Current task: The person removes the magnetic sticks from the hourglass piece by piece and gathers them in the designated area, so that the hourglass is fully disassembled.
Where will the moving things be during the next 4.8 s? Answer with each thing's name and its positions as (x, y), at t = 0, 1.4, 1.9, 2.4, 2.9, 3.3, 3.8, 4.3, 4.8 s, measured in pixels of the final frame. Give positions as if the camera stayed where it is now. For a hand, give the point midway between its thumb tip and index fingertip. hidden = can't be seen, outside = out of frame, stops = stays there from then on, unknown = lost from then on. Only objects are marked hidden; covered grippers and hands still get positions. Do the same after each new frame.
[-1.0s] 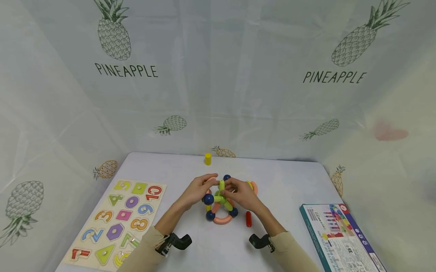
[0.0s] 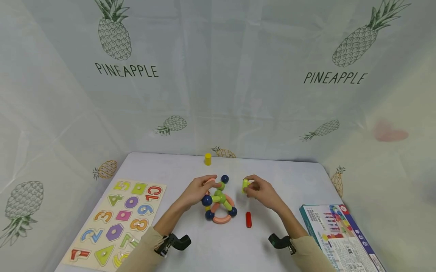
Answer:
light green magnetic stick: (245, 186) (254, 220) stops
pink curved magnetic stick: (210, 184) (208, 186) (208, 186) (211, 185) (213, 185) (217, 181) (219, 181) (221, 183) (222, 185)
dark blue magnetic ball: (206, 200) (202, 204) (202, 204) (203, 201) (204, 200) (206, 192) (208, 186) stops
left hand: (217, 181) (216, 185) (216, 184) (220, 181) (222, 181) (218, 180) (216, 186) (218, 187) (219, 193)
right hand: (245, 187) (256, 219) (256, 219) (244, 195) (215, 189) (219, 184) (223, 183) (226, 188) (224, 192)

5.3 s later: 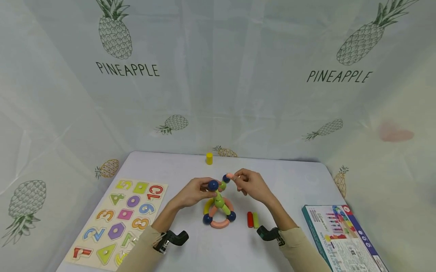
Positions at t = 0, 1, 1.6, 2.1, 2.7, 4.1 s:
pink curved magnetic stick: (232, 177) (263, 187) stops
dark blue magnetic ball: (213, 185) (213, 187) (213, 188) (214, 187) (215, 187) (211, 175)
left hand: (220, 192) (220, 201) (220, 202) (221, 201) (219, 200) (215, 178)
right hand: (233, 181) (267, 188) (264, 189) (262, 183) (225, 194) (218, 199)

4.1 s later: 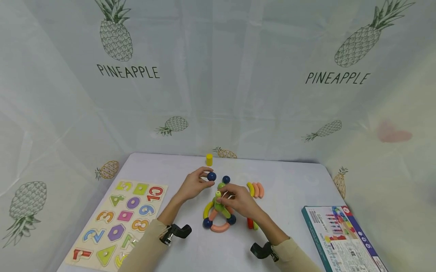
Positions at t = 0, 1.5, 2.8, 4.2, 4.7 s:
light green magnetic stick: (218, 197) (219, 197) (223, 189) (261, 221) (260, 222)
left hand: (214, 179) (216, 186) (220, 209) stops
right hand: (218, 200) (218, 201) (222, 195) (262, 221) (261, 221)

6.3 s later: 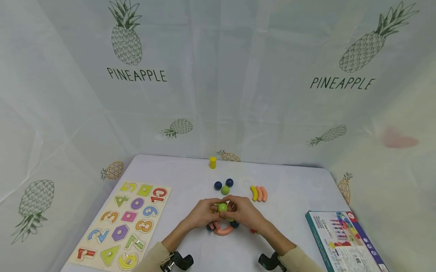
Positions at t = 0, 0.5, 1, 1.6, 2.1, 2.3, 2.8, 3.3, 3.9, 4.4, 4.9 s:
green magnetic ball: (223, 208) (223, 209) (224, 208) (224, 206) (231, 190) (236, 185) (235, 190) stops
right hand: (220, 212) (220, 213) (221, 212) (223, 210) (229, 194) (235, 189) (236, 191) (235, 191) (234, 191) (232, 198) (228, 221)

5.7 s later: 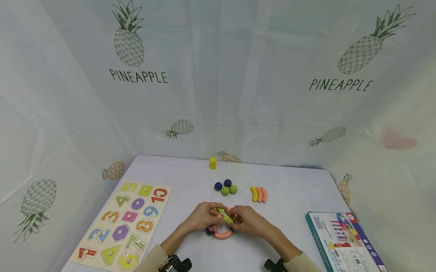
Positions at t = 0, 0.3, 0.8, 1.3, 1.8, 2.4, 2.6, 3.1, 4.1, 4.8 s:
light green magnetic stick: (228, 219) (228, 219) (229, 219) (244, 203) (268, 215) (270, 226) stops
light green magnetic stick: (219, 211) (220, 211) (220, 212) (220, 211) (220, 210) (220, 210) (220, 211) (220, 211) (224, 216) (231, 208)
left hand: (228, 219) (228, 220) (228, 219) (227, 219) (228, 219) (227, 219) (227, 218) (227, 219) (221, 221) (217, 215)
right hand: (229, 226) (229, 227) (229, 225) (243, 207) (268, 214) (270, 227) (269, 226) (267, 216) (224, 220) (230, 213)

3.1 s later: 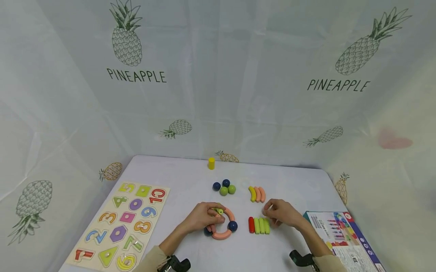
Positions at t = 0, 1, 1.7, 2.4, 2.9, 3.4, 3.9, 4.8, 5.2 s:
light green magnetic stick: (219, 211) (223, 216) (230, 208) (247, 201) (274, 217) (273, 226) stops
left hand: (226, 219) (220, 221) (215, 215) (215, 215) (215, 215) (211, 220) (211, 220) stops
right hand: (265, 216) (223, 220) (229, 213) (247, 208) (274, 219) (273, 228) (272, 227) (220, 213) (214, 210)

